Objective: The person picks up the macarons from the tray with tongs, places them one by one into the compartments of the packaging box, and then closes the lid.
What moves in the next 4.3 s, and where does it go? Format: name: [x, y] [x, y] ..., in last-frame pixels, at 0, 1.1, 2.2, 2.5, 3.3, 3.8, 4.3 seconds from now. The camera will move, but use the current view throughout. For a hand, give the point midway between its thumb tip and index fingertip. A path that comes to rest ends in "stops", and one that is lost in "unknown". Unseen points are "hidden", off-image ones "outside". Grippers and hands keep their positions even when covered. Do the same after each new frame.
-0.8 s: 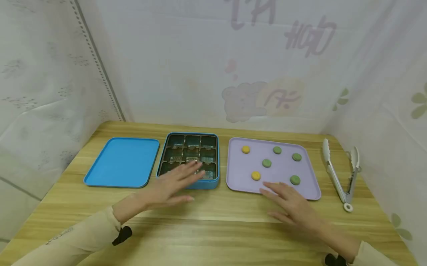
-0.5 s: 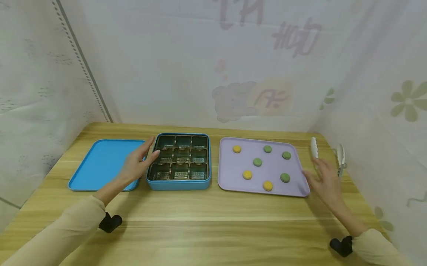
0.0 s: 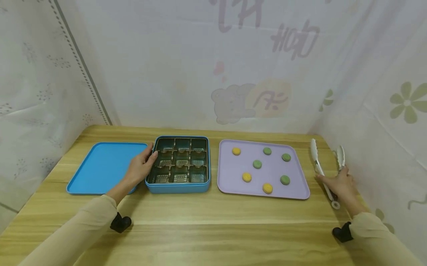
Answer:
white and steel tongs: [330, 172] [315, 179] [314, 191] [311, 186] [237, 168] [222, 169] [220, 170]
green macaron: [285, 180] [285, 180] [285, 178] [282, 173] [209, 164] [194, 171] [193, 173]
right hand: [329, 171] [324, 189] [325, 199] [321, 194] [247, 172] [229, 170] [225, 170]

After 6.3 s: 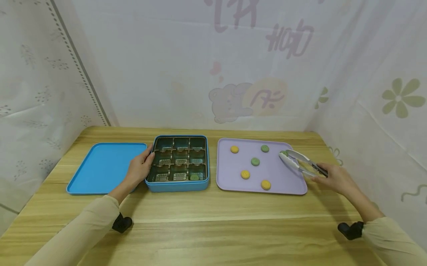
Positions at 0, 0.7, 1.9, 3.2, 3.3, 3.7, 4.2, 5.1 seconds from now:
white and steel tongs: [304, 165] [303, 165] [254, 159] [205, 172] [205, 172] [224, 172] [267, 164] [278, 173]
green macaron: [284, 154] [284, 154] [229, 149] [180, 176] stops
right hand: [310, 172] [309, 173] [261, 168] [211, 176] [212, 177] [231, 178] [274, 172] [285, 179]

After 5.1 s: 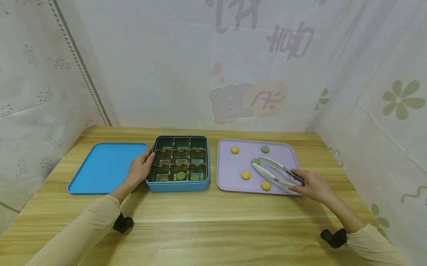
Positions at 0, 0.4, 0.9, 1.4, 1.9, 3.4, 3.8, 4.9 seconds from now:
white and steel tongs: [278, 174] [278, 174] [275, 169] [256, 162] [236, 160] [235, 157] [266, 155] [283, 160]
green macaron: [256, 162] [256, 161] [252, 156] [233, 150] [210, 150] [198, 162] stops
right hand: [285, 180] [286, 180] [282, 176] [264, 169] [243, 167] [242, 164] [272, 163] [288, 167]

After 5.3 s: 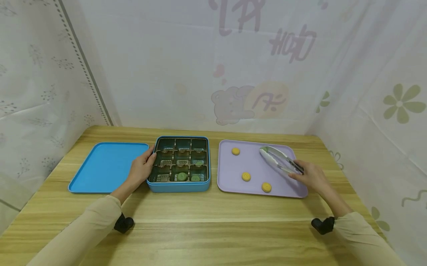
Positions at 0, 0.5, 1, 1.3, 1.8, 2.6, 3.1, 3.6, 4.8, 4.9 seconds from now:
white and steel tongs: [282, 161] [267, 156] [232, 157] [215, 160] [203, 161] [215, 162] [258, 174] [287, 189] [293, 191] [293, 190]
green macaron: [264, 149] [246, 144] [209, 148] [191, 154] [180, 156] [180, 162] stops
right hand: [288, 168] [271, 164] [239, 164] [221, 167] [209, 166] [221, 170] [265, 182] [295, 197] [302, 197] [301, 196]

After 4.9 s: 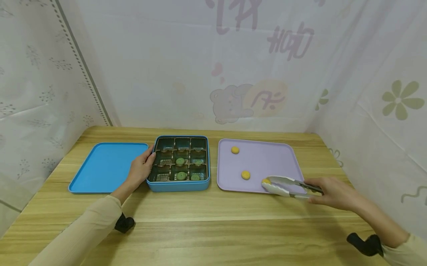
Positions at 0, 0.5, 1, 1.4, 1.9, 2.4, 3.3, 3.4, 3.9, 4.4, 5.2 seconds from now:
white and steel tongs: [292, 188] [290, 186] [290, 185] [270, 166] [230, 148] [220, 148] [241, 160] [250, 166] [270, 182] [270, 183] [250, 167]
yellow macaron: [266, 182] [265, 180] [265, 178] [247, 157] [209, 139] [200, 140] [196, 149] stops
yellow macaron: [246, 175] [246, 175] [246, 175] [246, 175] [246, 175] [246, 175] [246, 175] [246, 175] [246, 175] [245, 175] [226, 157]
right hand: [300, 194] [299, 192] [298, 191] [277, 173] [237, 155] [225, 154] [248, 168] [256, 173] [279, 190] [278, 191] [256, 175]

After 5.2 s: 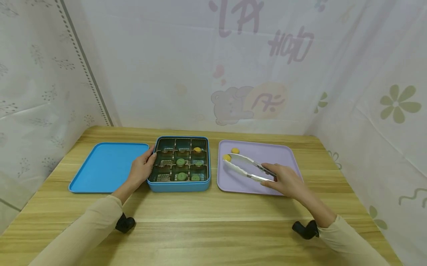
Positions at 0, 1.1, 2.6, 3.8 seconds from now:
white and steel tongs: [250, 168] [204, 149] [252, 157] [252, 158]
yellow macaron: [227, 158] [186, 144] [185, 149] [185, 149]
right hand: [256, 176] [208, 154] [256, 164] [255, 164]

